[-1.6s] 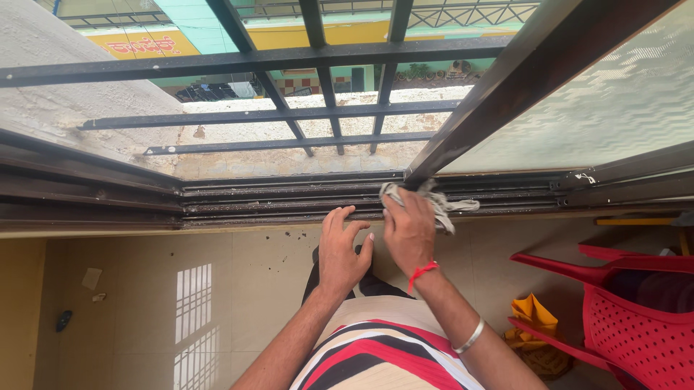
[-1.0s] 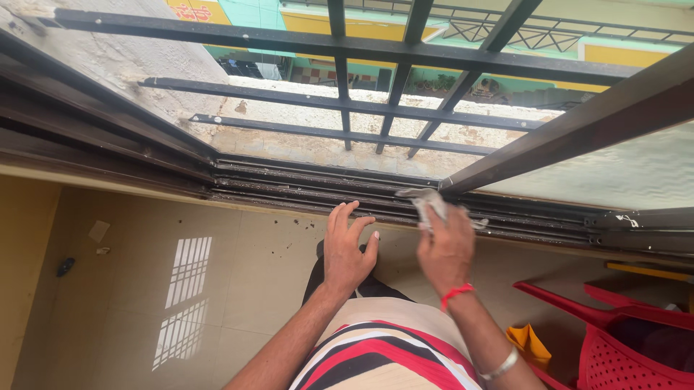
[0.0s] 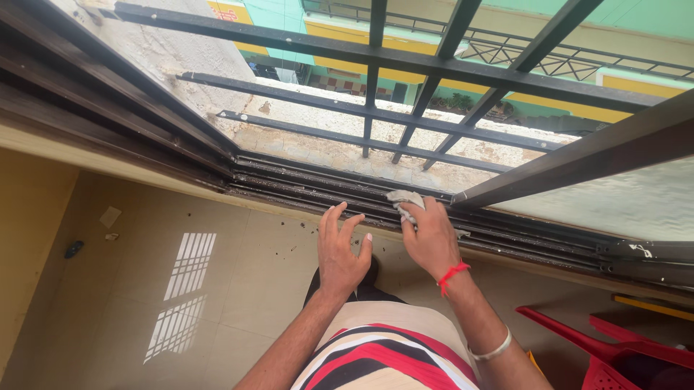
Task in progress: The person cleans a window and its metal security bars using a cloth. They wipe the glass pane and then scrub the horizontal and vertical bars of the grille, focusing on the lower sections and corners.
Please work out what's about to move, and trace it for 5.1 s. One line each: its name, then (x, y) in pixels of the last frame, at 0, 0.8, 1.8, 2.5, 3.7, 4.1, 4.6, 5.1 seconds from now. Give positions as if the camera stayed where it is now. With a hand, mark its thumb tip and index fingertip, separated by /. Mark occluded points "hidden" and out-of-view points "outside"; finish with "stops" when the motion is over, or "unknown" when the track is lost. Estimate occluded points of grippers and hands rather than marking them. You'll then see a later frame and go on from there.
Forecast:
frayed grey-white cleaning cloth: (409, 202) (415, 203) (401, 208) (385, 208) (370, 203) (331, 198) (318, 195) (312, 207)
left hand: (367, 238)/(361, 218) (378, 239)/(373, 222) (373, 234)/(369, 218) (373, 232)/(368, 215) (335, 228)/(325, 209) (321, 215)/(306, 193) (312, 211)/(278, 190) (309, 223)/(279, 198)
right hand: (407, 218)/(406, 206) (411, 222)/(414, 211) (406, 215)/(397, 205) (386, 210)/(379, 200) (374, 210)/(369, 194) (332, 205)/(325, 191) (316, 198)/(311, 186) (316, 217)/(307, 205)

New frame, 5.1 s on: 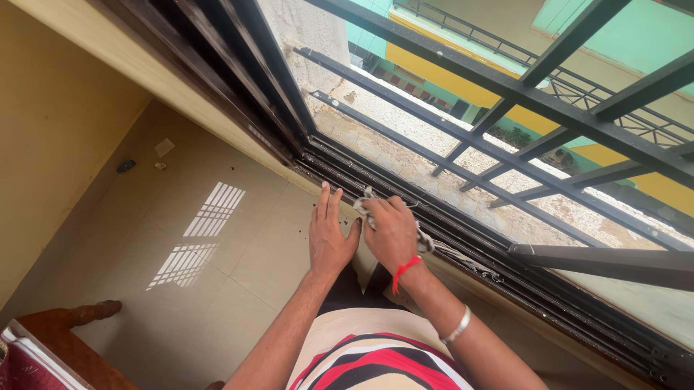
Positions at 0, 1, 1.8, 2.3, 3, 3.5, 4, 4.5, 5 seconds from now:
frayed grey-white cleaning cloth: (368, 209) (380, 211) (383, 215) (382, 214) (381, 212) (383, 216) (362, 211) (391, 217) (363, 200)
left hand: (357, 222)/(337, 190) (363, 200)/(350, 194) (346, 201)/(344, 202) (355, 202)/(348, 193) (356, 188)/(350, 195) (346, 212)/(354, 214) (349, 213)/(346, 211) (338, 221)/(333, 213) (348, 219)/(343, 210)
right hand: (368, 219)/(364, 207) (381, 221)/(383, 205) (383, 222)/(386, 207) (383, 221)/(385, 207) (382, 218)/(384, 205) (384, 221)/(387, 209) (362, 224)/(356, 205) (387, 234)/(391, 211) (354, 209)/(356, 185)

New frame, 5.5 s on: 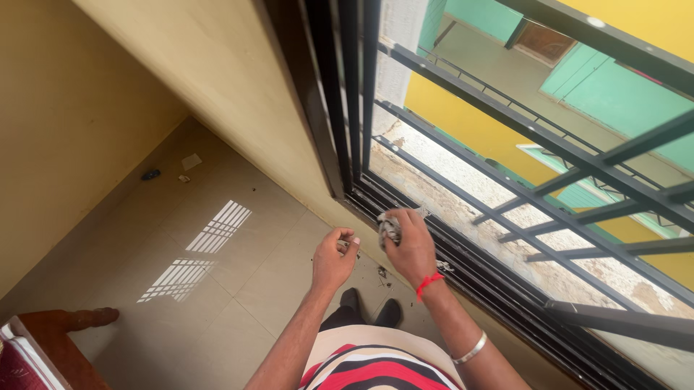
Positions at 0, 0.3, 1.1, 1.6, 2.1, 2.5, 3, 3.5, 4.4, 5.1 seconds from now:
frayed grey-white cleaning cloth: (390, 229) (363, 174) (358, 198) (353, 202) (351, 200) (348, 198) (358, 190) (362, 189) (369, 159) (369, 141)
left hand: (357, 241)/(352, 234) (350, 242)/(345, 235) (342, 261)/(338, 253) (341, 261)/(337, 253) (339, 267)/(334, 259) (336, 269)/(332, 261) (339, 270)/(335, 261) (343, 272)/(339, 262) (347, 275)/(341, 266) (350, 275)/(344, 267)
right hand: (384, 231)/(390, 209) (363, 185)/(366, 165) (356, 202)/(357, 180) (352, 215)/(346, 187) (349, 206)/(346, 188) (347, 210)/(347, 192) (357, 195)/(355, 178) (363, 199)/(354, 170) (362, 167)/(366, 145) (369, 162)/(365, 121)

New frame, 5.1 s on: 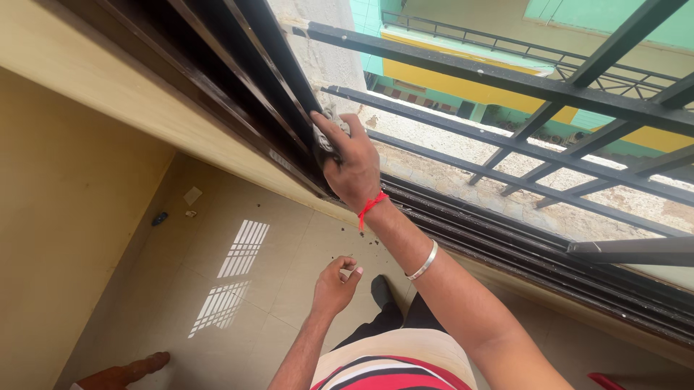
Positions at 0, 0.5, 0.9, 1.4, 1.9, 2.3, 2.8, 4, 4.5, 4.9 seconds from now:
frayed grey-white cleaning cloth: (329, 134) (345, 167) (337, 162) (345, 173) (342, 165) (349, 177) (341, 156) (346, 174) (332, 145) (350, 184)
left hand: (360, 271)/(353, 264) (361, 274)/(354, 265) (362, 276)/(355, 267) (363, 278)/(356, 271) (364, 279)/(357, 271) (358, 280)/(352, 271) (359, 280)/(352, 272) (361, 281)/(354, 272) (367, 281)/(360, 273) (369, 284)/(363, 276)
right hand: (337, 156)/(317, 115) (351, 183)/(339, 156) (334, 161)/(332, 141) (344, 172)/(335, 154) (338, 186)/(329, 167) (345, 189)/(340, 175) (332, 162)/(342, 142) (343, 176)/(344, 161) (318, 139)/(324, 126) (350, 194)/(347, 177)

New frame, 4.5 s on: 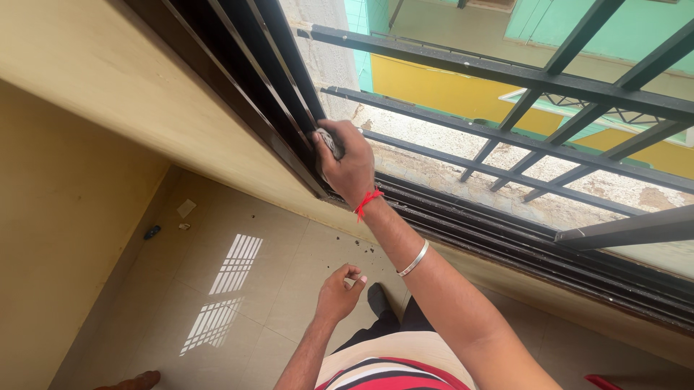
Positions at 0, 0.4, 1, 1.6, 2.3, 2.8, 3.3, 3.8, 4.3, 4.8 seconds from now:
frayed grey-white cleaning cloth: (330, 143) (346, 183) (346, 175) (343, 181) (327, 175) (334, 189) (341, 180) (342, 190) (354, 191) (364, 194)
right hand: (316, 137)/(322, 125) (346, 193)/(343, 177) (340, 174)/(346, 154) (336, 171)/(340, 161) (316, 171)/(321, 158) (330, 191)/(330, 175) (335, 180)/(338, 165) (340, 190)/(339, 175) (334, 192)/(333, 177) (353, 192)/(358, 185)

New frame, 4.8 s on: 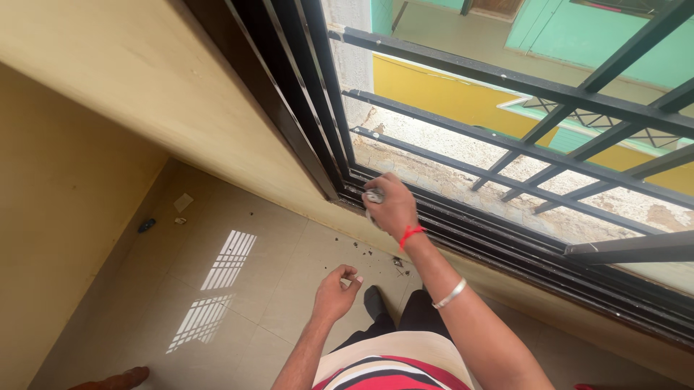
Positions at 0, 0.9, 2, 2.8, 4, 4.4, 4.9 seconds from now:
frayed grey-white cleaning cloth: (374, 197) (401, 207) stops
left hand: (359, 280)/(353, 272) (383, 205)/(337, 192) (381, 202)/(343, 185) (381, 205)/(351, 193) (352, 185)/(354, 185) (377, 200)/(342, 179) (383, 201)/(343, 184)
right hand: (363, 196)/(368, 188) (396, 200)/(399, 191) (395, 206)/(398, 195) stops

